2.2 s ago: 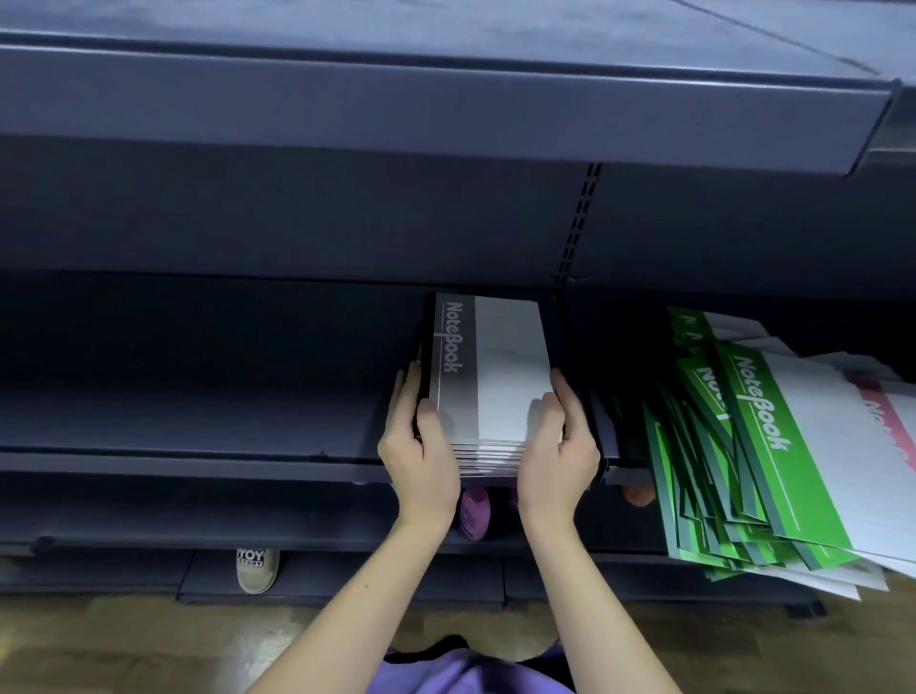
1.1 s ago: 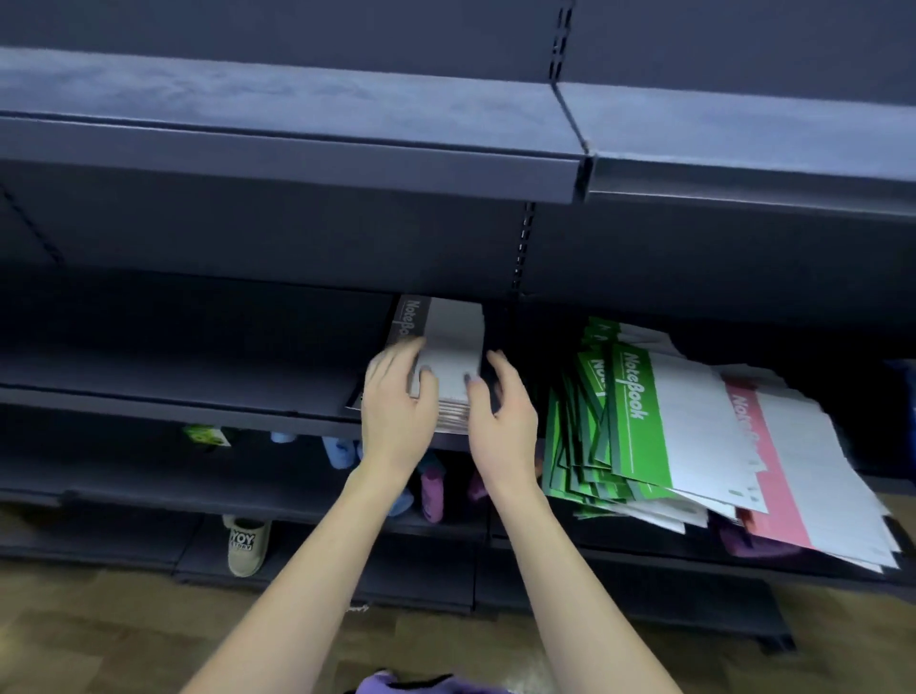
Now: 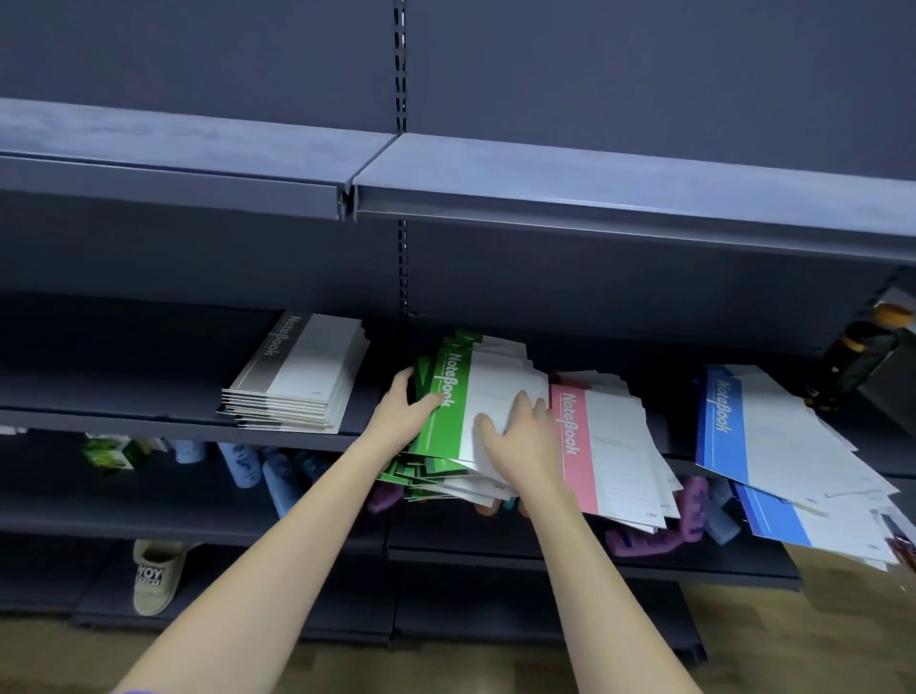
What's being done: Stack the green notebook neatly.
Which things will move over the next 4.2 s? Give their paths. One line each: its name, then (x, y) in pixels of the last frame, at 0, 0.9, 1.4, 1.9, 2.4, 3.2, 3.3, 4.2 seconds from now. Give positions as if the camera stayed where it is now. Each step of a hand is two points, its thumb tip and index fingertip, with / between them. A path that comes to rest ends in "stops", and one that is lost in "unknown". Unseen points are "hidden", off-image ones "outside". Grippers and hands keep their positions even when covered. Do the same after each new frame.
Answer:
stack of green notebooks: (469, 415) (457, 413) (455, 411) (434, 402) (431, 395) stops
left hand: (443, 394)/(411, 367) (429, 395)/(402, 356) (436, 383)/(420, 342) (420, 383)/(405, 346) (416, 375)/(400, 337) (412, 361)/(400, 333) (400, 343)/(394, 326) (419, 359)/(394, 322)
right hand: (481, 414)/(516, 403) (468, 398)/(513, 371) (466, 394)/(479, 353) (448, 388)/(458, 349) (449, 385)/(458, 341) (454, 363)/(482, 341) (474, 352)/(499, 341) (460, 372)/(467, 337)

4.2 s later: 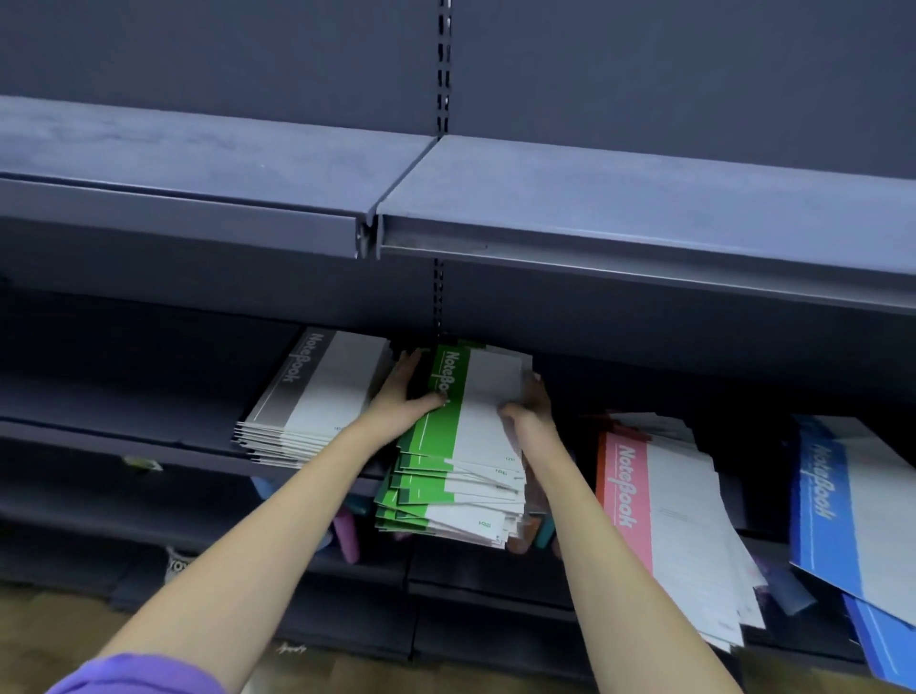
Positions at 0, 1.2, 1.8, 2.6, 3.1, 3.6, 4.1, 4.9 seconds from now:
left hand: (450, 397)/(424, 350) (461, 486)/(443, 428) (460, 484)/(447, 427) (460, 482)/(454, 429) (462, 482)/(455, 432) (494, 484)/(485, 432) (497, 474)/(486, 423) (488, 451)/(474, 405)
right hand: (496, 413)/(506, 371) (428, 376)/(456, 340) (414, 388)/(450, 351) (443, 365)/(464, 346) (569, 316)/(514, 344) (528, 310)/(496, 346) (506, 358)/(491, 344) (500, 352)/(493, 369)

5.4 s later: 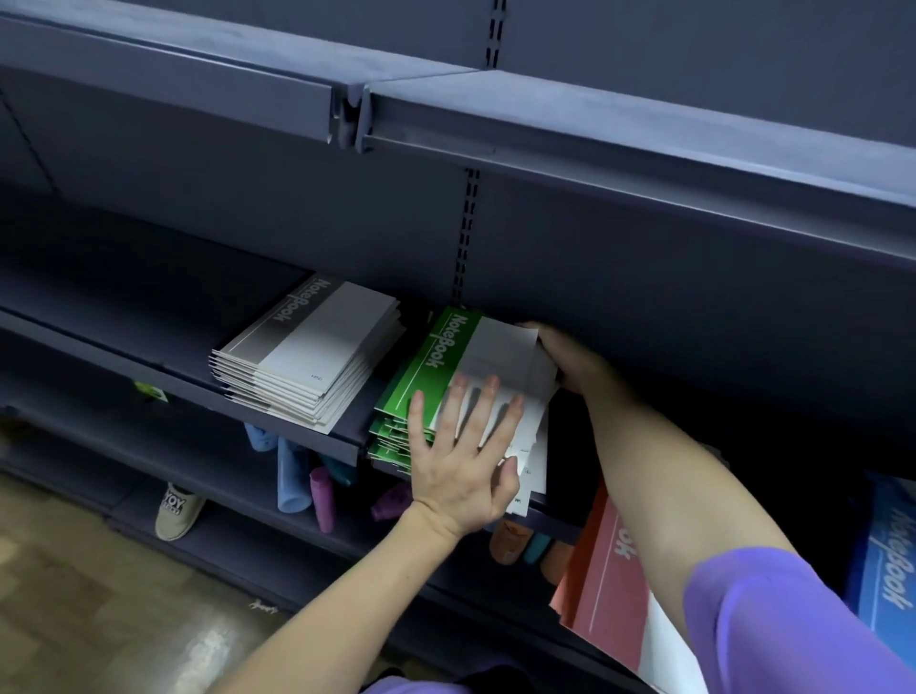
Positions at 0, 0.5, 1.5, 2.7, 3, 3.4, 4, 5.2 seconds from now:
left hand: (509, 439)/(507, 386) (527, 444)/(523, 389) (454, 382)/(455, 348) (441, 350)/(429, 325) (443, 350)/(428, 326) (442, 389)/(432, 343) (415, 477)/(416, 347) (403, 450)/(415, 353)
right hand: (512, 329)/(510, 347) (495, 315)/(495, 337) (540, 363)/(571, 345) (547, 352)/(552, 372) (522, 352)/(546, 363) (468, 399)/(532, 383) (447, 495)/(529, 391) (460, 479)/(532, 383)

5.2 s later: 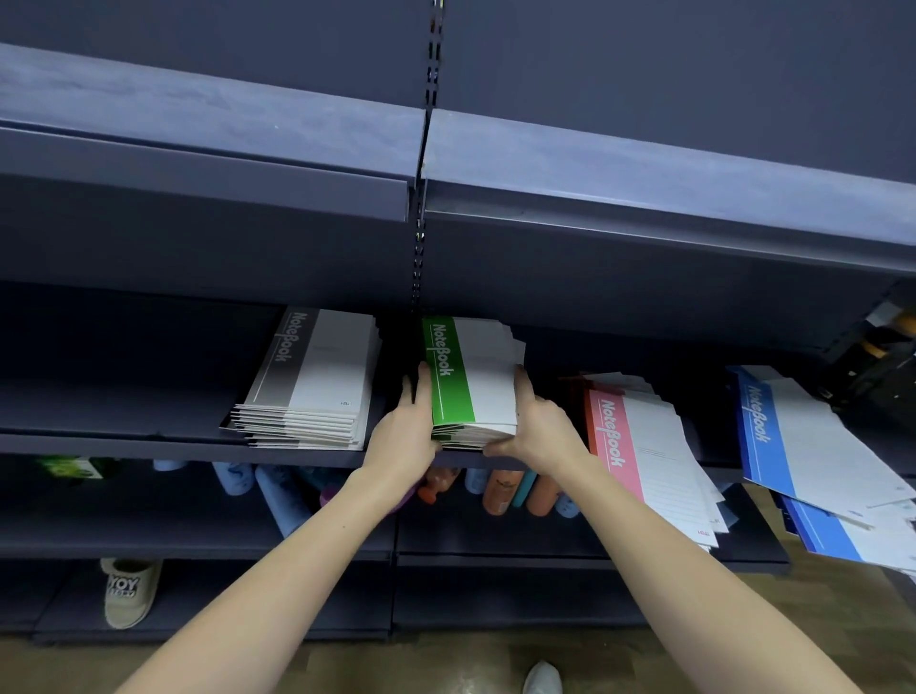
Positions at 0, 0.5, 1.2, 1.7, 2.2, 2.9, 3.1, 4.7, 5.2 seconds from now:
stack of green notebooks: (471, 378) (473, 352) (474, 347) (463, 344) (467, 339) stops
left hand: (430, 443)/(421, 362) (445, 411)/(425, 332) (457, 409)/(420, 348) (464, 390)/(409, 330) (448, 359)/(415, 329) (465, 385)/(419, 333) (461, 382)/(421, 332) (424, 314)/(427, 306) unknown
right hand: (485, 452)/(519, 363) (480, 416)/(518, 338) (482, 412)/(517, 358) (477, 404)/(518, 336) (466, 380)/(491, 344) (470, 388)/(501, 348) (476, 385)/(511, 348) (548, 324)/(515, 320) (545, 310)/(523, 299)

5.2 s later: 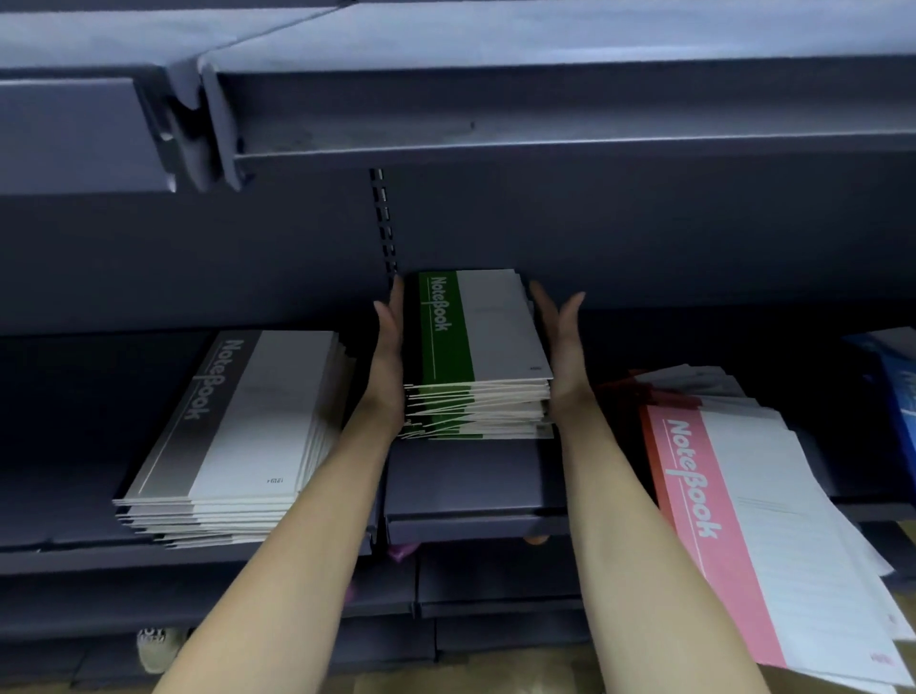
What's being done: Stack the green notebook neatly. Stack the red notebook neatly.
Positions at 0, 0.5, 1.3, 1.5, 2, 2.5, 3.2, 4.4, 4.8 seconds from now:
stack of red notebooks: (766, 529) (766, 529) (766, 529) (766, 529) (778, 541) (773, 507) (697, 395) (665, 350) (661, 349)
right hand: (568, 296)/(536, 282) (554, 299)/(516, 297) (546, 309)/(545, 300) (601, 336)/(610, 313) (803, 542)/(807, 491) (804, 521)/(808, 464) (777, 392)/(743, 371) (730, 349)/(701, 338) (713, 344)/(689, 337)

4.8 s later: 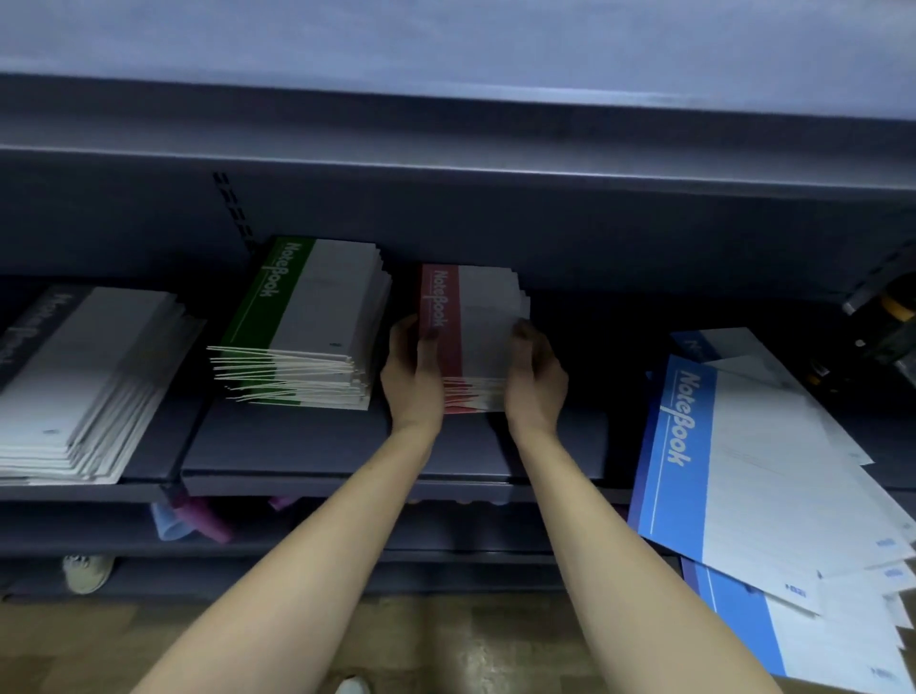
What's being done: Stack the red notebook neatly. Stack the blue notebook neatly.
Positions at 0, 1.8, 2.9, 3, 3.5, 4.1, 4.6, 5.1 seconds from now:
stack of blue notebooks: (780, 494) (780, 494) (780, 494) (780, 494) (751, 481) (713, 457) (724, 448) (709, 430)
left hand: (427, 338)/(424, 314) (441, 293)/(436, 281) (430, 328)/(410, 314) (435, 334)/(412, 310) (631, 377)/(612, 353) (713, 450)/(634, 405) (730, 417)/(664, 386) (723, 439)/(681, 409)
right hand: (518, 332)/(512, 323) (554, 300)/(524, 297) (547, 320)/(531, 317) (547, 322)/(533, 320) (837, 395)/(794, 382) (850, 440)/(814, 416) (902, 435)/(869, 404) (858, 432)/(812, 414)

